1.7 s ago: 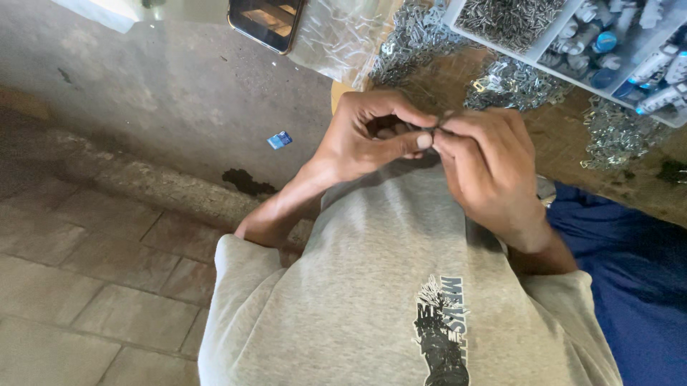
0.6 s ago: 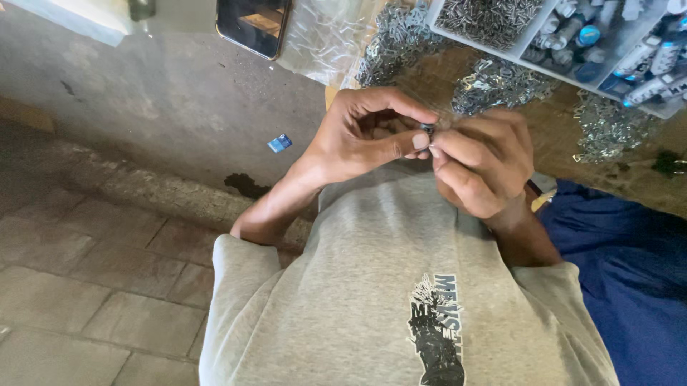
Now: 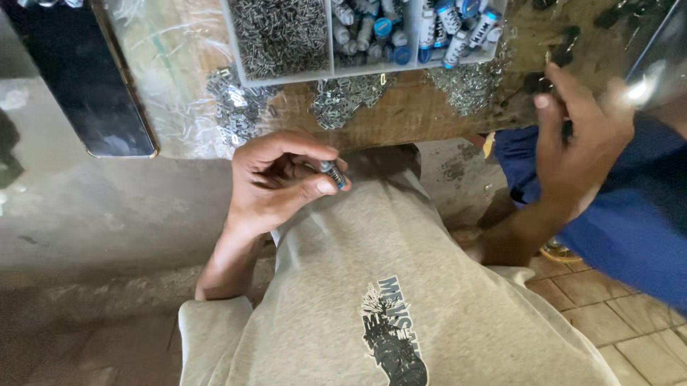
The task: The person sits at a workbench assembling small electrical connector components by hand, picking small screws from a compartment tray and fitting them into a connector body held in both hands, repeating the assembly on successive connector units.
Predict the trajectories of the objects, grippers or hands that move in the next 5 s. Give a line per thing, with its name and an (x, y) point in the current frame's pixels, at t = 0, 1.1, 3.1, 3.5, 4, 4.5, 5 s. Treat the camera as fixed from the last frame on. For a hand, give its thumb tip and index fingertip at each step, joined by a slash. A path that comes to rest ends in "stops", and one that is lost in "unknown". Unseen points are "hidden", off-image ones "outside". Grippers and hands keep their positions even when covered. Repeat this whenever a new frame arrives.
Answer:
grey cylindrical connector body with blue cap: (334, 175) (357, 157) hidden hidden hidden hidden hidden
grey cylindrical connector body with blue cap: hidden hidden (279, 49) (234, 42) (229, 53) (234, 48) (224, 44)
left hand: (334, 183)/(331, 155) (354, 171)/(353, 144) (258, 46)/(256, 34) (247, 54)/(206, 40) (247, 65)/(225, 40) (223, 54)/(210, 42) (238, 58)/(217, 44)
right hand: (531, 101)/(545, 77) (373, 195)/(371, 139) (555, 100)/(554, 80) (553, 64)/(559, 42) (554, 84)/(560, 53) (465, 84)/(484, 36) (308, 53)/(304, 10)

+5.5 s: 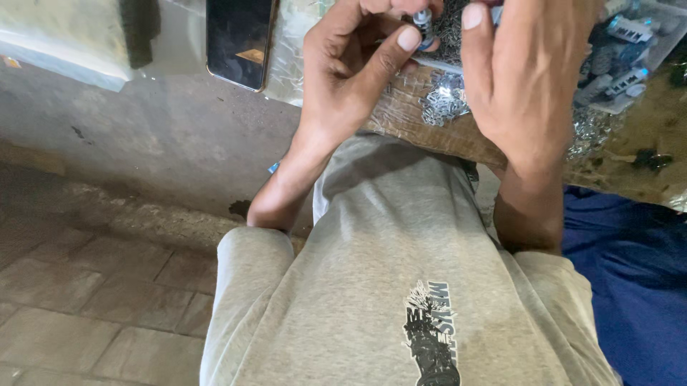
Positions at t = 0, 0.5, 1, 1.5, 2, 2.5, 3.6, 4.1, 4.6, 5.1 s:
grey cylindrical connector body with blue cap: (424, 27) (447, 25) (404, 20) (435, 29) (420, 26) (428, 32) (440, 39) (407, 24) (437, 38) (445, 50)
left hand: (411, 38)/(413, 16) (433, 44)/(432, 16) (394, 33)/(390, 11) (422, 43)/(422, 13) (409, 38)/(407, 12) (413, 45)/(412, 19) (425, 50)/(424, 20) (396, 36)/(391, 17) (421, 46)/(425, 19) (434, 57)/(435, 30)
right hand: (481, 30)/(481, 13) (467, 31)/(471, 32) (482, 22)/outside (470, 37)/(464, 39) (464, 30)/(466, 3) (474, 33)/(472, 37) (474, 36)/(472, 47) (470, 27)/(467, 6) (482, 46)/(479, 51) (474, 46)/(481, 52)

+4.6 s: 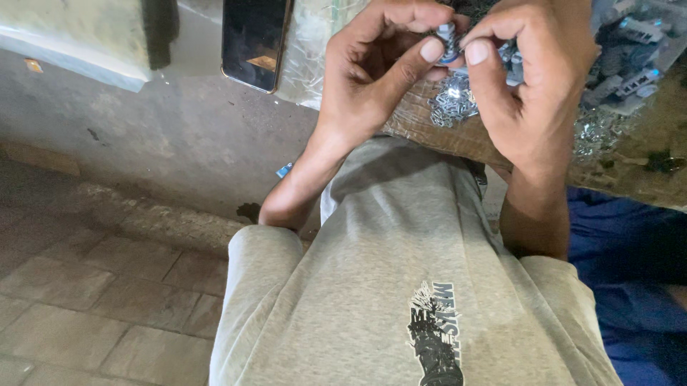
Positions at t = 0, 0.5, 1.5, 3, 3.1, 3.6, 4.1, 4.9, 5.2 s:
grey cylindrical connector body with blue cap: (448, 41) (455, 52) (453, 55) (448, 141) (456, 156) (484, 179) (487, 176) (479, 178) (475, 166)
left hand: (432, 49)/(436, 22) (444, 60)/(446, 33) (441, 64)/(446, 36) (441, 140)/(443, 119) (448, 156)/(454, 135) (473, 183)/(489, 164) (476, 184)/(488, 166) (476, 187)/(486, 174) (472, 176)/(480, 159)
right hand: (491, 49)/(489, 53) (484, 49)/(491, 55) (486, 52)/(486, 59) (516, 190)/(537, 171) (507, 184)/(525, 171) (503, 186)/(510, 191) (487, 182)/(510, 206) (495, 172)/(546, 131) (485, 175)/(496, 159)

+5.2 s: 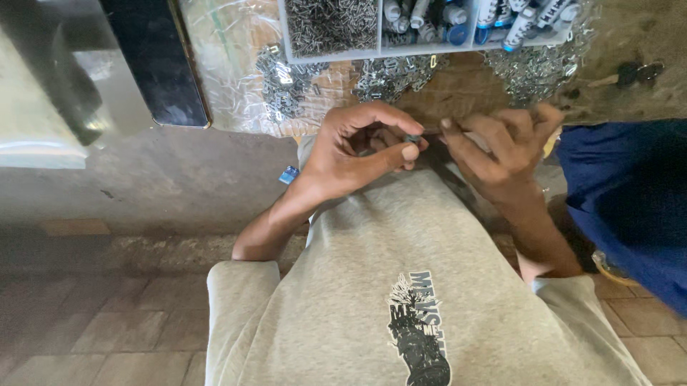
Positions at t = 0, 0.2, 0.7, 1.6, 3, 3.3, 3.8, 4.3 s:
grey cylindrical connector body with blue cap: (412, 140) (416, 143) (419, 159) (395, 139) (396, 138) (401, 137) (393, 148) (396, 141)
left hand: (412, 152)/(415, 132) (411, 152)/(417, 131) (408, 168)/(416, 150) (392, 147)/(396, 125) (391, 146)/(397, 122) (397, 146)/(403, 121) (392, 158)/(396, 140) (394, 151)/(399, 132)
right hand: (442, 139)/(444, 120) (447, 138)/(448, 142) (416, 161)/(437, 149) (422, 137)/(421, 132) (417, 142)/(422, 139) (410, 138)/(418, 138) (416, 149)/(436, 98) (430, 136)/(438, 132)

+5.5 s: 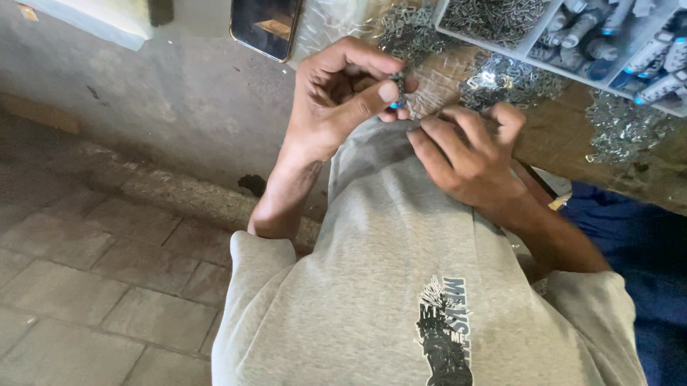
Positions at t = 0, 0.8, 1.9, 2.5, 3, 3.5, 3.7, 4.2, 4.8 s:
grey cylindrical connector body with blue cap: (396, 91) (457, 129) (485, 149) (484, 151) (551, 149) hidden hidden hidden hidden
grey cylindrical connector body with blue cap: hidden hidden hidden hidden hidden hidden hidden (614, 25) outside
black-headed keys: hidden hidden (571, 174) (517, 154) (595, 198) hidden hidden hidden hidden
left hand: (391, 88)/(393, 65) (452, 141)/(460, 119) (479, 167)/(497, 136) (479, 168)/(494, 142) (456, 177)/(470, 124) (507, 107)/(524, 74) (573, 70)/(590, 38) (579, 46)/(587, 8) outside
right hand: (414, 139)/(418, 127) (464, 150)/(477, 158) (546, 177)/(585, 166) (520, 151)/(543, 148) outside/(606, 182) outside (682, 181)/outside (655, 119)/(681, 91) (541, 5)/outside

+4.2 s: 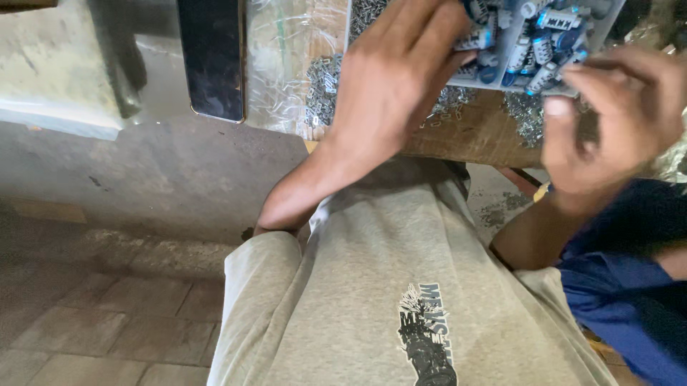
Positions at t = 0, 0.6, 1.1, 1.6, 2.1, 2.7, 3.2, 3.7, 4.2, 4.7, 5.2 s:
grey cylindrical connector body with blue cap: (474, 41) (312, 35) (373, 40) (391, 53) (386, 50) (356, 45) (384, 44) (384, 47) (386, 53) (386, 60) (352, 49)
left hand: (459, 60)/(447, 33) (329, 50)/(311, 26) (368, 54)/(361, 24) (384, 63)/(383, 30) (380, 61)/(379, 35) (347, 54)/(344, 29) (376, 54)/(370, 24) (379, 60)/(373, 31) (375, 62)/(371, 33) (380, 68)/(378, 42) (342, 54)/(337, 32)
right hand: (555, 100)/(567, 74) (430, 35)/(441, 21) (425, 21)/(433, 19) (406, 41)/(417, 39) (392, 58)/(406, 47) (432, 18)/outside (400, 32)/(410, 42) (395, 41)/(412, 45) (396, 54)/(409, 52) (405, 59)/(413, 54) (413, 35)/(430, 29)

